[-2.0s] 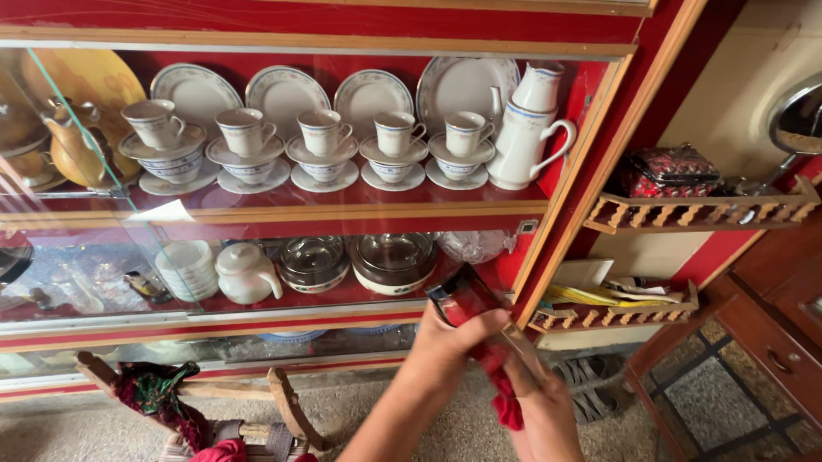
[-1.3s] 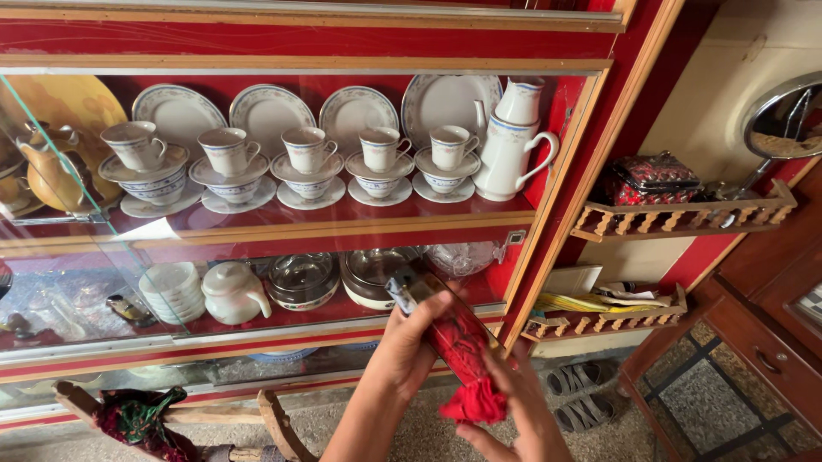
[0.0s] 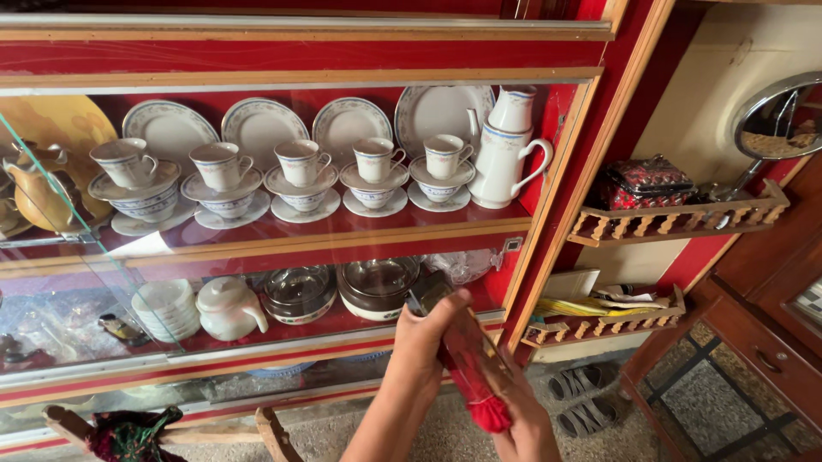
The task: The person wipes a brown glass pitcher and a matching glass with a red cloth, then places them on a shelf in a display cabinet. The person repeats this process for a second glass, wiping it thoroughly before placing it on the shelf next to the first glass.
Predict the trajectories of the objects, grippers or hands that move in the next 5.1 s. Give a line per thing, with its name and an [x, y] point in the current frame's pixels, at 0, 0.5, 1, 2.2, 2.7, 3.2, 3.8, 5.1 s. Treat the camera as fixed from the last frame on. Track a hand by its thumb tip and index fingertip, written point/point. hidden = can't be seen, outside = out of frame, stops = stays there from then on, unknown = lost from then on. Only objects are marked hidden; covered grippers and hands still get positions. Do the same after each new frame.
brown drinking glass: [462, 339] [462, 341] [470, 327] [520, 298] [494, 316] [531, 341] [507, 327] [529, 356]
red cloth: [483, 395] [488, 400] [526, 369] [527, 339] [542, 311] [580, 275] [548, 312] [484, 322]
left hand: [459, 294]/[447, 290] [433, 298]/[417, 287] [447, 311]/[438, 285] [527, 374]/[494, 322] [531, 381]/[488, 324] [549, 403]/[512, 342] [513, 382]/[469, 334] [491, 380]/[549, 377]
right hand: [484, 393]/[496, 348] [493, 398]/[479, 366] [553, 360]/[526, 348] [489, 343]/[571, 310] [552, 313]/[553, 272] [588, 277]/[567, 256] [521, 324]/[553, 285] [570, 344]/[520, 312]

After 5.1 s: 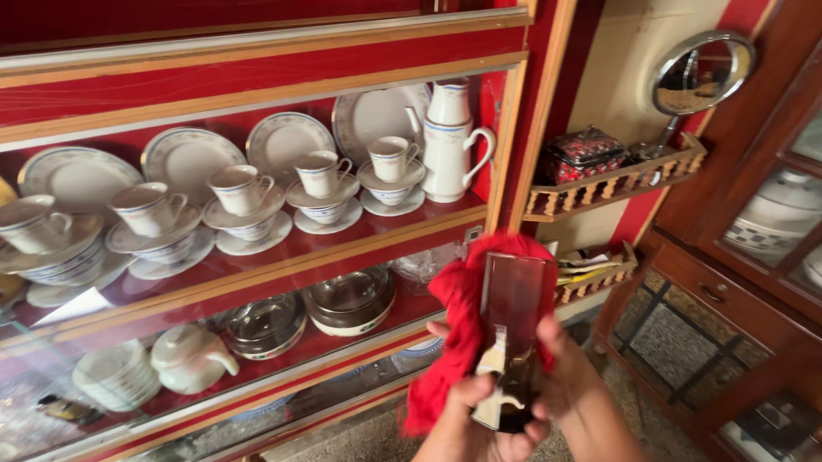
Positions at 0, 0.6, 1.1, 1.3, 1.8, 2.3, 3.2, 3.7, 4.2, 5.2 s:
brown drinking glass: [511, 341] [550, 295] [624, 267] [595, 250] [618, 241] [636, 244] [592, 239] [603, 235] [589, 239] [612, 249]
red cloth: [462, 321] [581, 280] [620, 200] [598, 247] [636, 240] [641, 202] [613, 211] [627, 191] [617, 281] [648, 223]
left hand: [483, 373]/[533, 356] [563, 341]/[509, 289] [592, 286]/[607, 270] [552, 275]/[602, 275] [632, 252]/[587, 228] [662, 249]/[610, 232] [589, 236]/[573, 225] [600, 240]/[578, 223] [577, 246]/[570, 225] [612, 246]/[590, 231]
right hand: [544, 322]/[493, 303] [567, 287]/[569, 262] [656, 210]/[597, 229] [626, 241]/[586, 246] [644, 244]/[615, 220] [671, 203]/[617, 202] [632, 218]/[603, 206] [639, 216]/[634, 198] [626, 303]/[624, 279] [656, 256]/[659, 227]

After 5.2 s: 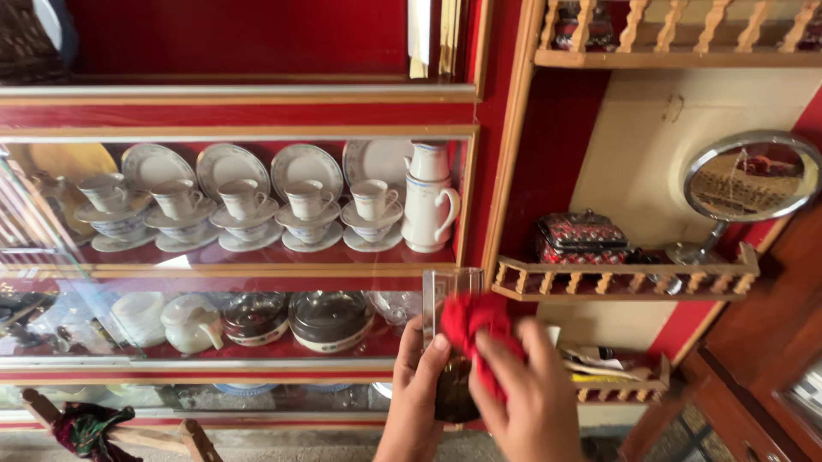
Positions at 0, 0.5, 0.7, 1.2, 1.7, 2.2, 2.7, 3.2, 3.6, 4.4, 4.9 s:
brown drinking glass: [451, 344] [446, 348] [443, 339] [425, 329] [452, 348] [449, 355] [438, 358] [367, 342] [287, 295] [272, 277] [288, 290]
red cloth: [478, 329] [470, 338] [464, 389] [440, 387] [525, 305] [514, 319] [498, 332] [430, 316] [354, 266] [323, 252] [327, 256]
left hand: [441, 340]/[444, 318] [431, 338]/[439, 323] [422, 340]/[430, 317] [400, 329]/[418, 306] [433, 330]/[454, 321] [436, 332]/[450, 331] [422, 334]/[443, 326] [354, 316]/[383, 318] [264, 272]/[305, 278] [258, 255]/[288, 270] [273, 262]/[302, 270]
right hand: [474, 368]/[485, 337] [470, 381]/[477, 346] [459, 414]/[463, 379] [447, 420]/[448, 387] [516, 273]/[493, 280] [480, 291]/[467, 290] [481, 294]/[465, 287] [401, 299]/[397, 297] [371, 216]/[356, 221] [298, 250]/[306, 248] [307, 260]/[315, 252]

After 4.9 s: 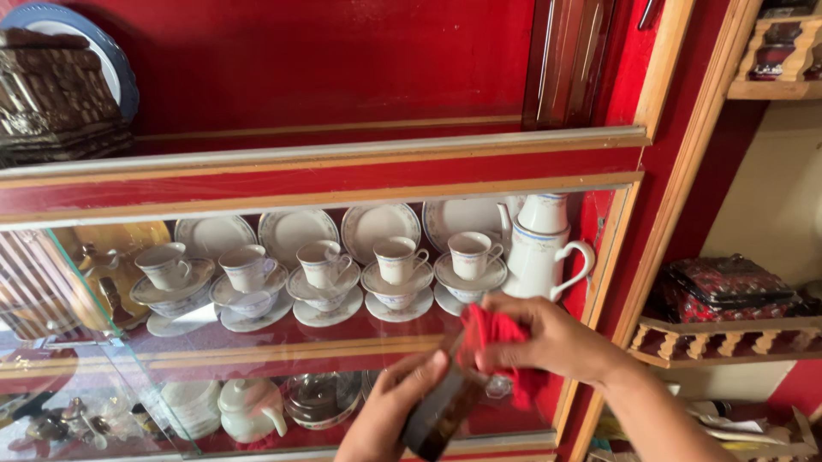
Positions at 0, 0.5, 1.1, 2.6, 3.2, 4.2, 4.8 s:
brown drinking glass: [452, 393] [467, 378] [438, 344] [507, 46] [506, 53] [516, 53] [515, 48]
red cloth: [503, 346] [509, 300] [475, 379] [641, 119] [632, 117] outside outside
left hand: [437, 360]/[454, 360] [447, 362]/[463, 343] [427, 357]/[408, 306] [494, 60]/[482, 44] [494, 70]/[483, 52] [512, 82]/[471, 20] [513, 74]/[470, 13]
right hand: [487, 358]/[475, 338] [538, 271]/[506, 281] [487, 377]/[480, 351] [564, 89]/[579, 88] [562, 96]/[573, 84] outside outside

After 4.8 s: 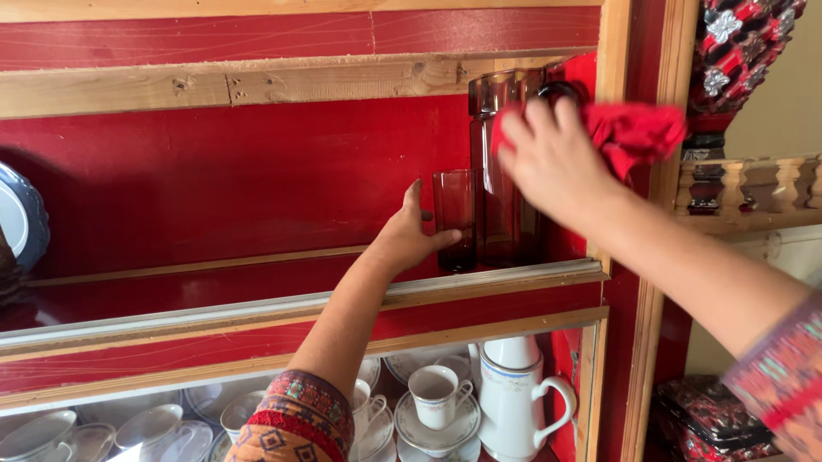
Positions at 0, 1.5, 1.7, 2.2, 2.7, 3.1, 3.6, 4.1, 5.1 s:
brown drinking glass: [455, 219] [469, 208] [469, 208] [469, 208] [467, 202] [466, 204] [462, 206] [456, 209] [448, 226]
red cloth: [611, 133] [612, 272] [613, 272] [634, 258] [642, 134] [605, 165] [624, 157] [602, 206] [620, 283]
left hand: [458, 235]/[411, 180] [540, 123]/[466, 89] [542, 122]/[464, 88] [522, 107]/[449, 85] [487, 222]/[408, 163] [478, 235]/[431, 200] [472, 233]/[441, 207] [472, 227]/[428, 204] [413, 173]/[415, 168]
right hand: [525, 167]/[526, 154] [563, 267]/[562, 247] [564, 267]/[563, 248] [569, 249]/[570, 221] [557, 140]/[545, 121] [523, 188]/[505, 175] [539, 176]/[513, 182] [528, 229]/[509, 232] [595, 273]/[575, 263]

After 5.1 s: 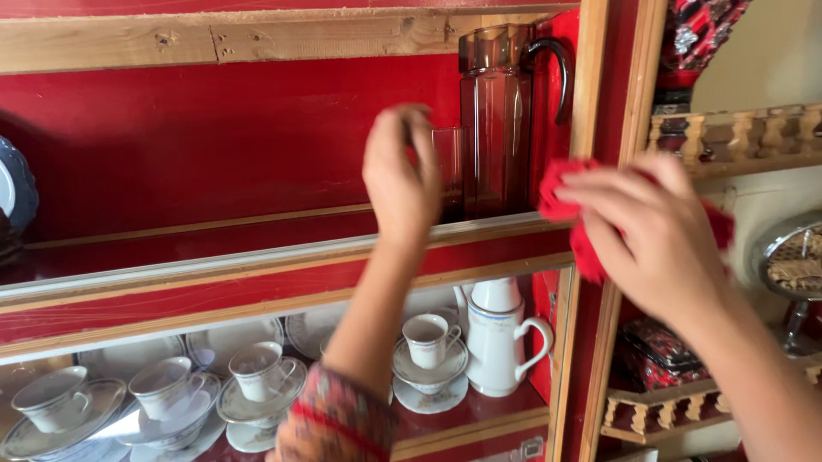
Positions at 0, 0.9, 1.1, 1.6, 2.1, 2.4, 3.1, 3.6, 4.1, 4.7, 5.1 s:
brown drinking glass: [448, 173] [436, 171] [428, 159] [419, 163] [423, 164] [425, 165] [425, 162] [432, 152] [442, 122] [447, 114] [452, 104]
red cloth: [604, 221] [584, 231] [569, 209] [585, 212] [586, 213] [586, 215] [582, 216] [543, 185] [506, 127] [514, 122] [525, 115]
left hand: [415, 122]/[416, 118] [450, 194]/[392, 171] [446, 188]/[418, 176] [457, 186]/[385, 167] [448, 188]/[406, 167] [453, 189]/[406, 168] [455, 189]/[401, 167] [453, 174]/[408, 139] [458, 160]/[426, 110] [443, 150]/[437, 87] [452, 140]/[438, 77]
right hand: [582, 213]/[564, 205] [544, 199]/[542, 187] [530, 186]/[529, 174] [528, 187]/[530, 182] [525, 188]/[531, 186] [525, 188]/[531, 186] [520, 188]/[527, 187] [535, 151]/[538, 147] [478, 101]/[475, 78] [489, 83]/[485, 71] [493, 90]/[491, 66]

